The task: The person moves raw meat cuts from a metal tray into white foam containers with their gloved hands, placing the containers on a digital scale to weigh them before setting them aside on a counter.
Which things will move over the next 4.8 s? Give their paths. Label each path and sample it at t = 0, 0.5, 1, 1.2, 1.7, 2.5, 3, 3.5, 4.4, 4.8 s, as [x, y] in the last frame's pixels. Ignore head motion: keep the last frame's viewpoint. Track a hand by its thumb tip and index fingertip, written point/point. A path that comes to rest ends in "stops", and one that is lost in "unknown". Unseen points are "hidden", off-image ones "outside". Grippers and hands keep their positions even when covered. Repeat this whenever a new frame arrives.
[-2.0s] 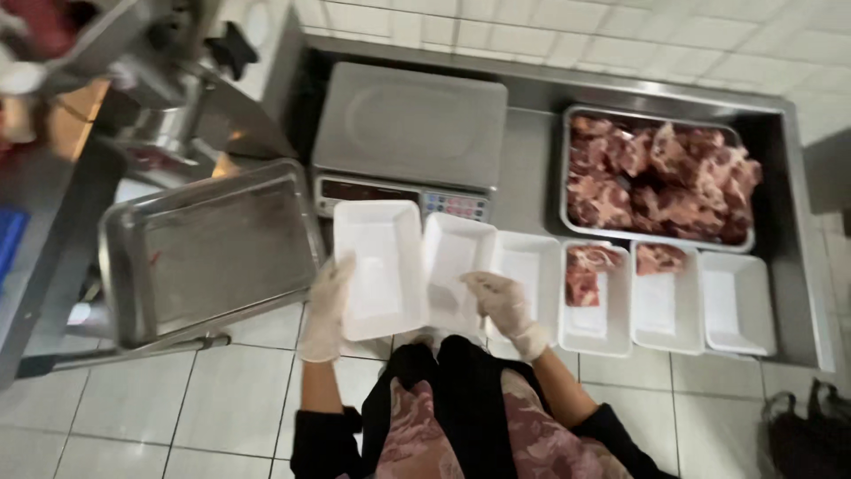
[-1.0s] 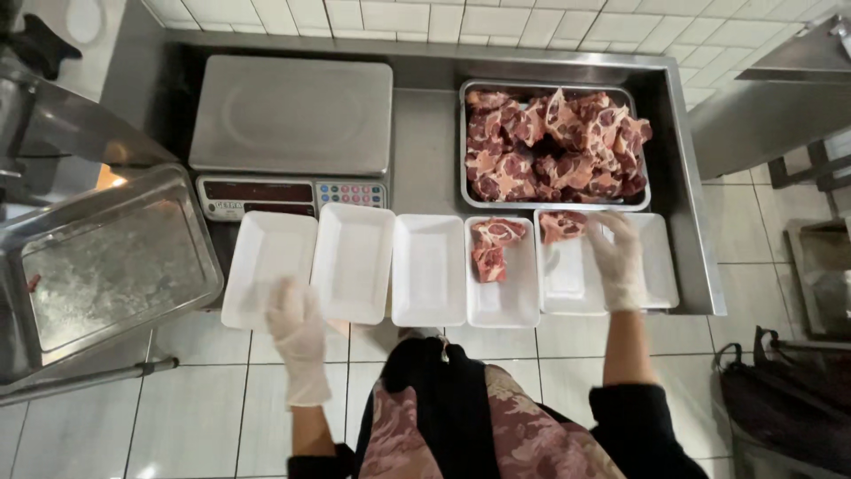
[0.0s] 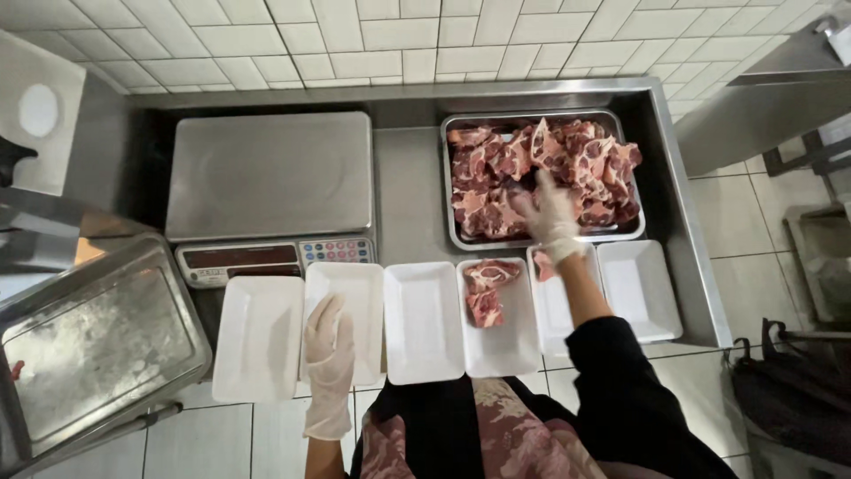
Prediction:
squarish raw meat cut: hidden [552, 201] [558, 209] [510, 234] [452, 324] [423, 300] stops
oval raw meat cut: hidden hidden hidden hidden hidden hidden hidden [497, 207] [331, 308] [333, 301]
left hand: [345, 320]/[340, 300] [403, 302]/[398, 284] [474, 276]/[462, 247] [525, 250]/[497, 212] [452, 326]/[442, 287] [432, 288]/[435, 268] [431, 303]/[425, 268] [395, 318]/[382, 293] [361, 330]/[342, 329] [340, 310]/[336, 314]
right hand: [522, 198]/[532, 179] [551, 202]/[552, 193] [573, 207]/[572, 194] [534, 228]/[528, 221] [454, 323]/[450, 309] [497, 247]/[499, 191] [533, 163]/[549, 152] [511, 197]/[500, 203] [338, 311]/[314, 292] [355, 323]/[340, 282]

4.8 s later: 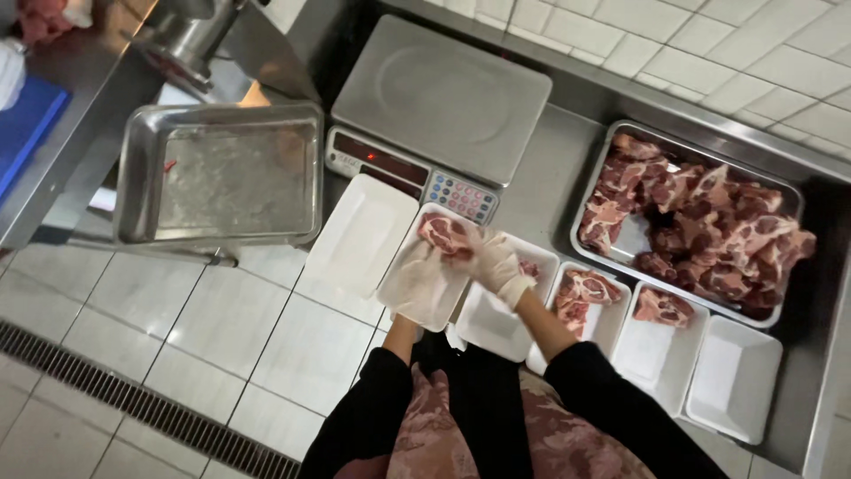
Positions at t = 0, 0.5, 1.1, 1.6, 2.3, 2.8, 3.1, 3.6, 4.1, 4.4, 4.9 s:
long fatty raw meat cut: hidden [634, 146] [634, 146] [634, 146] [634, 146] [631, 152] [628, 144] [639, 147] [552, 179] [461, 210] [386, 219]
left hand: [434, 248]/[426, 251] [439, 242]/[433, 244] [430, 264]/[419, 254] [425, 273]/[422, 270] [451, 242]/[441, 232] [433, 253]/[427, 241] [396, 276]/[392, 263] [409, 263]/[404, 250] [538, 198]/[527, 167] [441, 204]/[443, 182] [359, 212]/[358, 206]
right hand: [449, 265]/[454, 223] [582, 206]/[616, 180] [697, 220]/[719, 211] [607, 199]/[611, 167] [770, 156]/[752, 155] [614, 178]/[622, 179] [628, 124]/[625, 133] [621, 150]/[639, 127] [583, 167]/[587, 165] [474, 233]/[490, 177] [402, 229]/[402, 229]

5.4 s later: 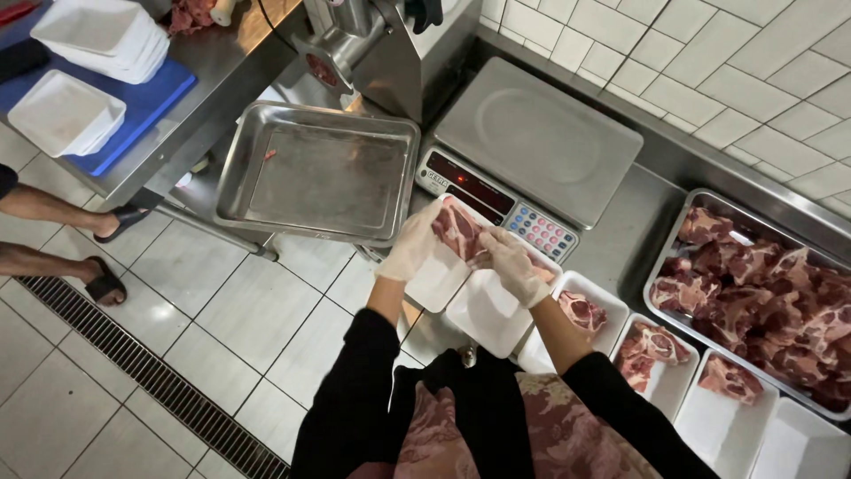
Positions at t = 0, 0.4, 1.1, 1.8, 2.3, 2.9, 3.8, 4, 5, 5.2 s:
long fatty raw meat cut: [460, 234] [466, 213] [460, 239] [472, 227] stops
broad marbled raw meat cut: hidden hidden hidden hidden hidden hidden [730, 277] [739, 275] [620, 300] [525, 272]
left hand: [443, 199]/[449, 214] [459, 189]/[463, 194] [474, 220]/[475, 220] [460, 214]/[470, 202] [449, 240]/[451, 207] [439, 276]/[432, 254] [456, 340]/[450, 319] [463, 349]/[458, 328] [619, 299]/[613, 285] [521, 281]/[516, 273]
right hand: [480, 233]/[479, 230] [472, 224]/[469, 213] [461, 246]/[464, 228] [472, 254]/[471, 256] [587, 306]/[583, 295] [734, 269]/[722, 238] [710, 278]/[714, 235] [716, 277]/[718, 250] [616, 274]/[605, 257] [550, 278]/[549, 268]

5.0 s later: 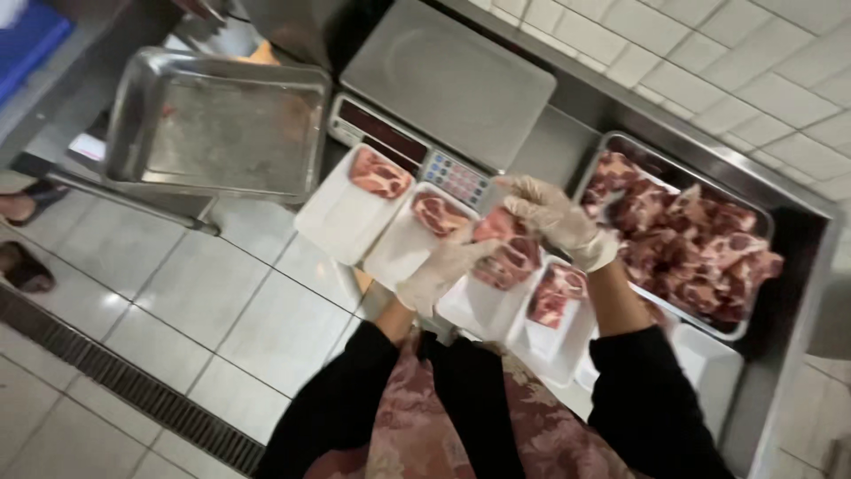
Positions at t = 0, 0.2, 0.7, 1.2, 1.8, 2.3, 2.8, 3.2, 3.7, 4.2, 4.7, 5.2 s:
broad marbled raw meat cut: [507, 242] [430, 224] [429, 231] [439, 234] [432, 232] stops
left hand: [501, 239]/[499, 227] [421, 231]/[418, 224] [414, 229]/[408, 191] [438, 249]/[439, 202] [407, 218]/[412, 188] [426, 257]/[409, 222] [447, 275]/[430, 241] [442, 291]/[425, 260] [448, 296]/[436, 264] [488, 283]/[475, 262] [506, 290]/[478, 254] [688, 246]/[713, 230]
right hand: [497, 215]/[492, 200] [452, 227]/[455, 218] [440, 249]/[445, 229] [451, 274]/[460, 249] [622, 337]/[625, 329] [715, 335]/[713, 335] [619, 260]/[649, 254] [607, 228]/[618, 200] [632, 211]/[622, 173] [688, 181]/[735, 145] [687, 286]/[703, 292] [639, 234]/[665, 210]

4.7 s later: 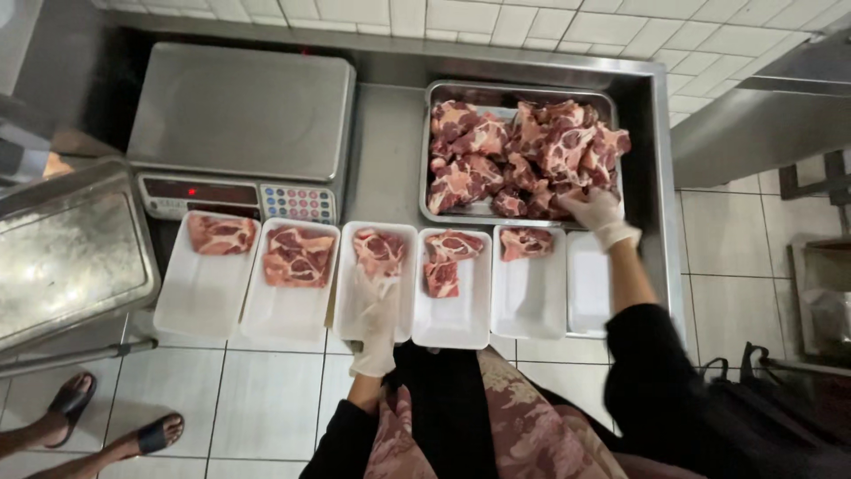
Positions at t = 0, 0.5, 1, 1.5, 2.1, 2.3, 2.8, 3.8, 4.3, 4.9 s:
dark red raw meat cut: hidden hidden [548, 204] [563, 228] [522, 259] stops
left hand: [400, 284]/[361, 263] [525, 169]/[536, 145] [510, 166]/[524, 141] [458, 210]/[467, 198] [505, 287]/[517, 275] [506, 265]/[523, 247] [543, 165]/[576, 143] [556, 142]/[555, 127] [516, 121]/[519, 91] [418, 141]/[411, 113]
right hand: [565, 197]/[585, 194] [493, 174]/[503, 142] [551, 196]/[567, 203] [565, 217]/[577, 231] [564, 244]/[577, 233] [576, 165]/[607, 137] [504, 213]/[513, 194] [543, 171]/[547, 167] [568, 160]/[579, 143] [584, 158]/[588, 153]

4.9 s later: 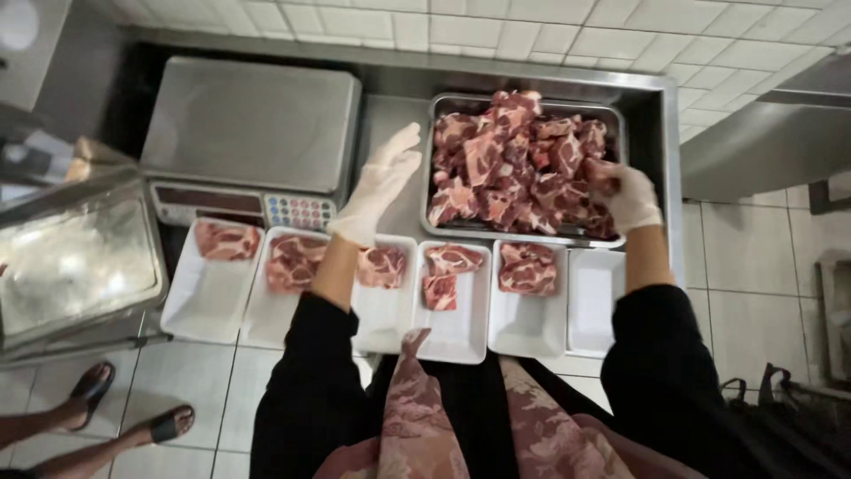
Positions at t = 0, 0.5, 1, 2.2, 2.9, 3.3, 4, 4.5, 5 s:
pink raw meat cut: [602, 180] [613, 237] [435, 381] [383, 396] [361, 391] [370, 379] [460, 282] [518, 190] [528, 194]
left hand: [422, 155]/[416, 125] [442, 358]/[448, 311] [345, 393]/[348, 357] [363, 380]/[368, 359] [334, 373]/[348, 358] [335, 370]/[350, 352] [411, 305]/[408, 274] [357, 314]/[351, 295] [336, 323]/[329, 307]
right hand: [596, 171]/[600, 166] [636, 260]/[647, 225] [445, 364]/[440, 337] [382, 398]/[394, 376] [364, 388]/[374, 363] [373, 377]/[381, 361] [486, 265]/[485, 252] [540, 171]/[548, 148] [447, 174]/[468, 155]

